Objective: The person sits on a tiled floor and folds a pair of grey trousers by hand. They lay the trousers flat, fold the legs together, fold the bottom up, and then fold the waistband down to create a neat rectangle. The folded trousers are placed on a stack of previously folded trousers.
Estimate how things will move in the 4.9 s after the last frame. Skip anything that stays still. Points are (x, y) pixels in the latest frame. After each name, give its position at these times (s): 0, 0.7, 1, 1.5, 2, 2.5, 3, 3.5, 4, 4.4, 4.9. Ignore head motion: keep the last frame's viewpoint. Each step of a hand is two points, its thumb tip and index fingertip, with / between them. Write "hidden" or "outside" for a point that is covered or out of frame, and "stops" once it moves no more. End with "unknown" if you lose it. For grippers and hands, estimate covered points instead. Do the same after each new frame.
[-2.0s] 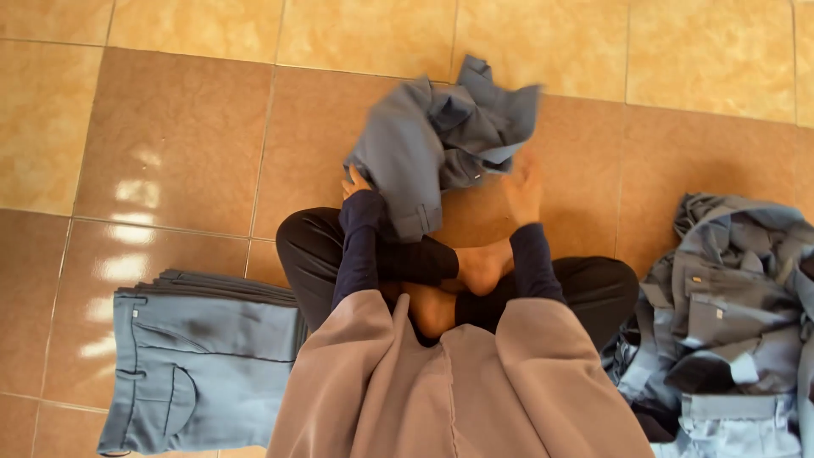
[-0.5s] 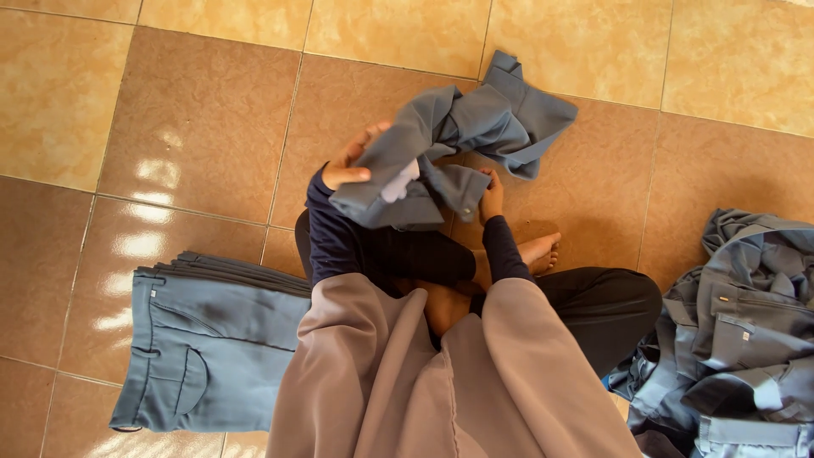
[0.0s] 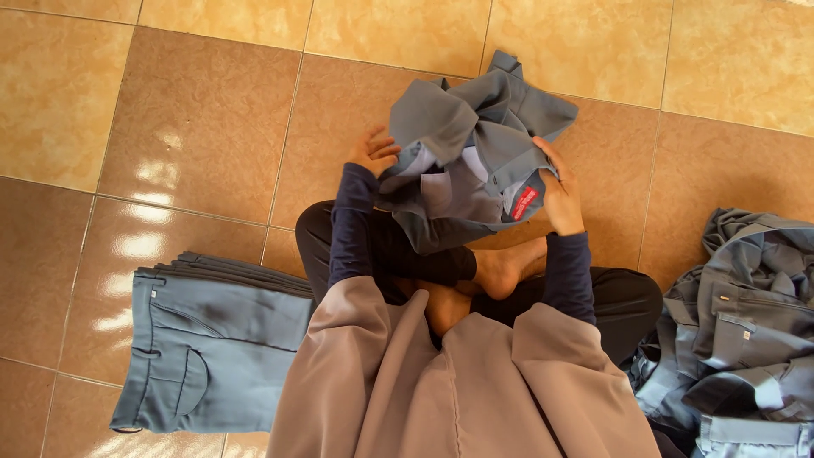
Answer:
grey trousers: (468, 146) (464, 146) (459, 154) (454, 172) (486, 139) (490, 128) (468, 142) (423, 160) (449, 126) (518, 118) (506, 143)
left hand: (396, 159)/(385, 127) (340, 150)/(342, 156) (350, 136)/(347, 124) (422, 136)/(429, 125) (407, 162)/(413, 136) (385, 122)/(362, 88) (435, 154)/(440, 135) (385, 127)/(362, 148) (332, 101)/(305, 112) (343, 86)/(327, 84) (446, 204)/(426, 159)
right hand: (547, 171)/(538, 138) (563, 190)/(554, 167) (530, 182)/(509, 170) (444, 145)/(452, 112) (565, 81)/(569, 72) (596, 102)/(604, 108) (478, 174)/(477, 140) (465, 190)/(460, 159) (610, 108)/(605, 90) (583, 189)/(590, 172) (522, 187)/(524, 178)

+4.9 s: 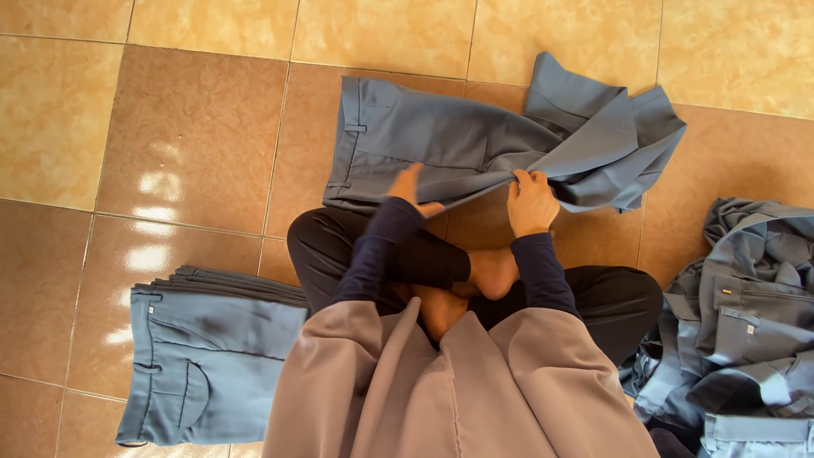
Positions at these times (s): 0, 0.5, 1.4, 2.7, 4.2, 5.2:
grey trousers: (496, 142) (496, 146) (445, 140) (424, 123) (437, 39) (483, 146)
left hand: (439, 206)/(417, 163) (440, 169)/(441, 164) (403, 122)/(403, 124) (320, 100)/(313, 88) (308, 27)/outside (371, 180)/(357, 151)
right hand: (514, 186)/(516, 177) (494, 191)/(503, 185) (481, 204)/(479, 143) (576, 149)/(590, 153) (796, 108)/(810, 77) (625, 215)/(627, 207)

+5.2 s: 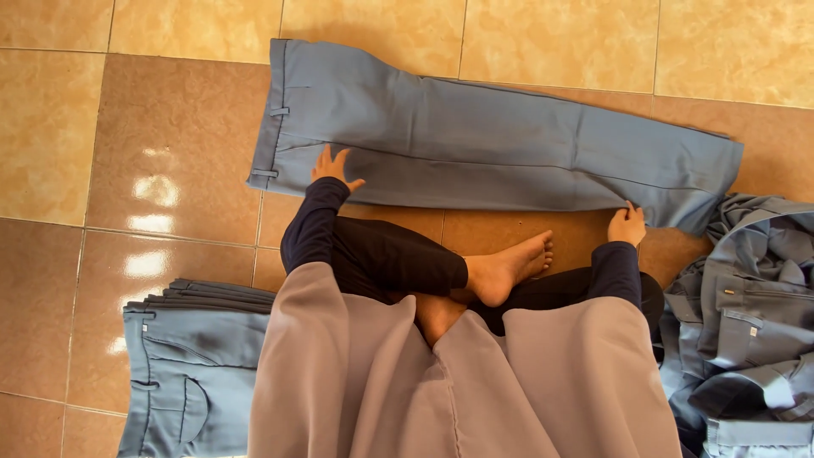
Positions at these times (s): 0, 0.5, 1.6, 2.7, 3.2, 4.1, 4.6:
grey trousers: (477, 142) (454, 135) (403, 140) (406, 143) (406, 144) (392, 142) (362, 139)
left hand: (363, 181)/(348, 152) (376, 170)/(348, 145) (383, 189)/(347, 150) (380, 192)/(346, 154) (379, 190)/(346, 154) (389, 174)/(383, 164) (411, 167)/(412, 175)
right hand: (624, 208)/(627, 199) (594, 207)/(597, 191) (606, 205)/(617, 201) (635, 181)/(626, 187) (632, 187)/(655, 195) (534, 184)/(536, 170) (438, 191)/(441, 187)

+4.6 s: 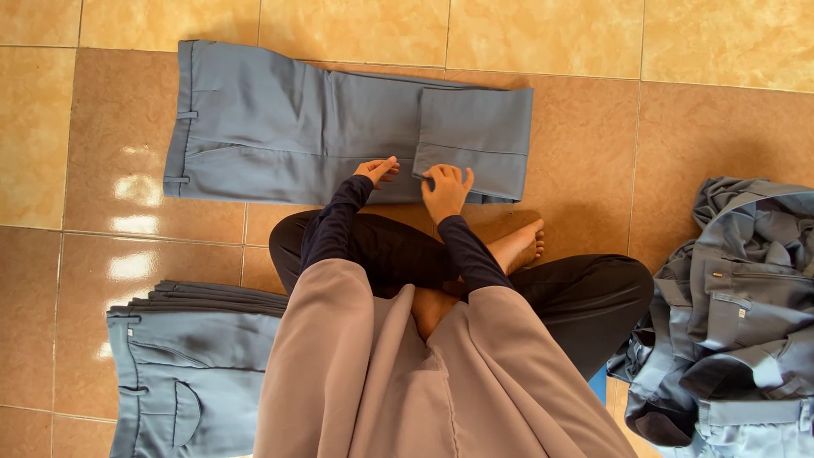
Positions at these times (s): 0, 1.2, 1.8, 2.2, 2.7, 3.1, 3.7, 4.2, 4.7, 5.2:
grey trousers: (346, 130) (320, 127) (346, 126) (487, 146) (462, 142) (460, 143) (437, 137) (424, 135) (415, 135) (430, 123)
left hand: (396, 157)/(398, 166) (339, 168)/(317, 158) (355, 161)/(341, 147) (356, 156)/(335, 140) (344, 152)/(339, 152) (351, 163)/(327, 158) (378, 142)/(390, 154) (362, 143)/(357, 132) (408, 185)/(398, 201) (386, 156)/(354, 129)
right hand: (425, 181)/(427, 177) (460, 183)/(466, 174) (510, 178)/(504, 165) (671, 173)/(679, 156) (520, 180)/(514, 169) (513, 185)/(512, 173) (444, 155)/(442, 144) (379, 191)/(376, 172) (484, 164)/(479, 150) (448, 201)/(455, 201)

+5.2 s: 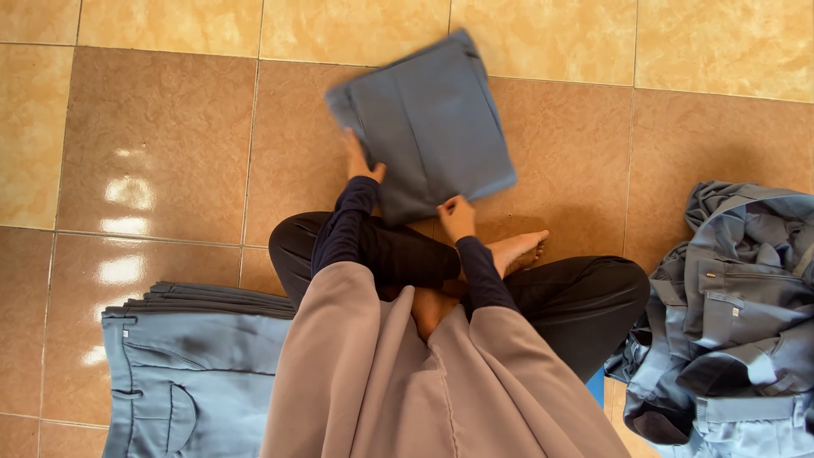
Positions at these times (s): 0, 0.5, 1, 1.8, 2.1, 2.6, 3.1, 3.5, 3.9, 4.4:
grey trousers: (424, 127) (432, 129) (441, 130) (439, 132) (437, 130) (439, 127) (439, 127) (441, 127) (451, 135) (456, 135)
left hand: (379, 160)/(348, 132) (416, 214)/(421, 171) (448, 217)/(443, 199) (441, 210)/(439, 214) (426, 192)/(431, 189) (422, 189)/(433, 177) (420, 189)/(432, 177) (435, 197)/(441, 189) (440, 194)/(428, 173) (409, 180)/(373, 161)
right hand: (441, 204)/(448, 205) (475, 193)/(505, 185) (482, 171)/(496, 169) (521, 151)/(523, 152) (492, 158)/(521, 148) (493, 164)/(514, 152) (499, 162)/(509, 162) (504, 151)/(501, 158) (526, 161)/(525, 172) (487, 177)/(504, 166)

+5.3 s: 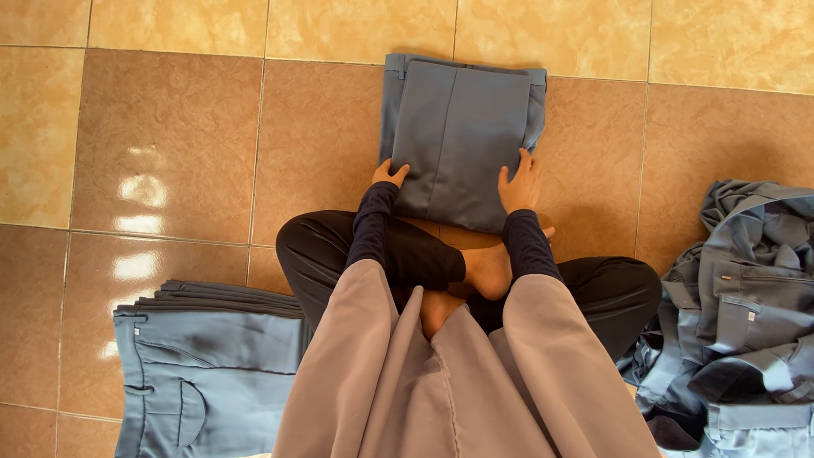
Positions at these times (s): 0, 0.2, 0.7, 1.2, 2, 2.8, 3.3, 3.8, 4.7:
grey trousers: (462, 140) (462, 139) (463, 142) (459, 140) (459, 137) (469, 136) (622, 96) (506, 133) (458, 124)
left hand: (408, 164)/(392, 160) (413, 166)/(392, 160) (409, 167)/(394, 161) (404, 164)/(382, 160) (410, 182)/(390, 175) (445, 197)/(429, 166) (428, 163)/(422, 156) (431, 170)/(419, 169) (401, 169)/(387, 163)
right hand: (501, 169)/(521, 149) (495, 171)/(524, 156) (490, 165)/(512, 157) (488, 152)/(506, 148) (495, 192)/(504, 181) (515, 173)/(516, 165) (600, 123)/(601, 107) (427, 183)/(429, 161) (476, 175)/(491, 149)

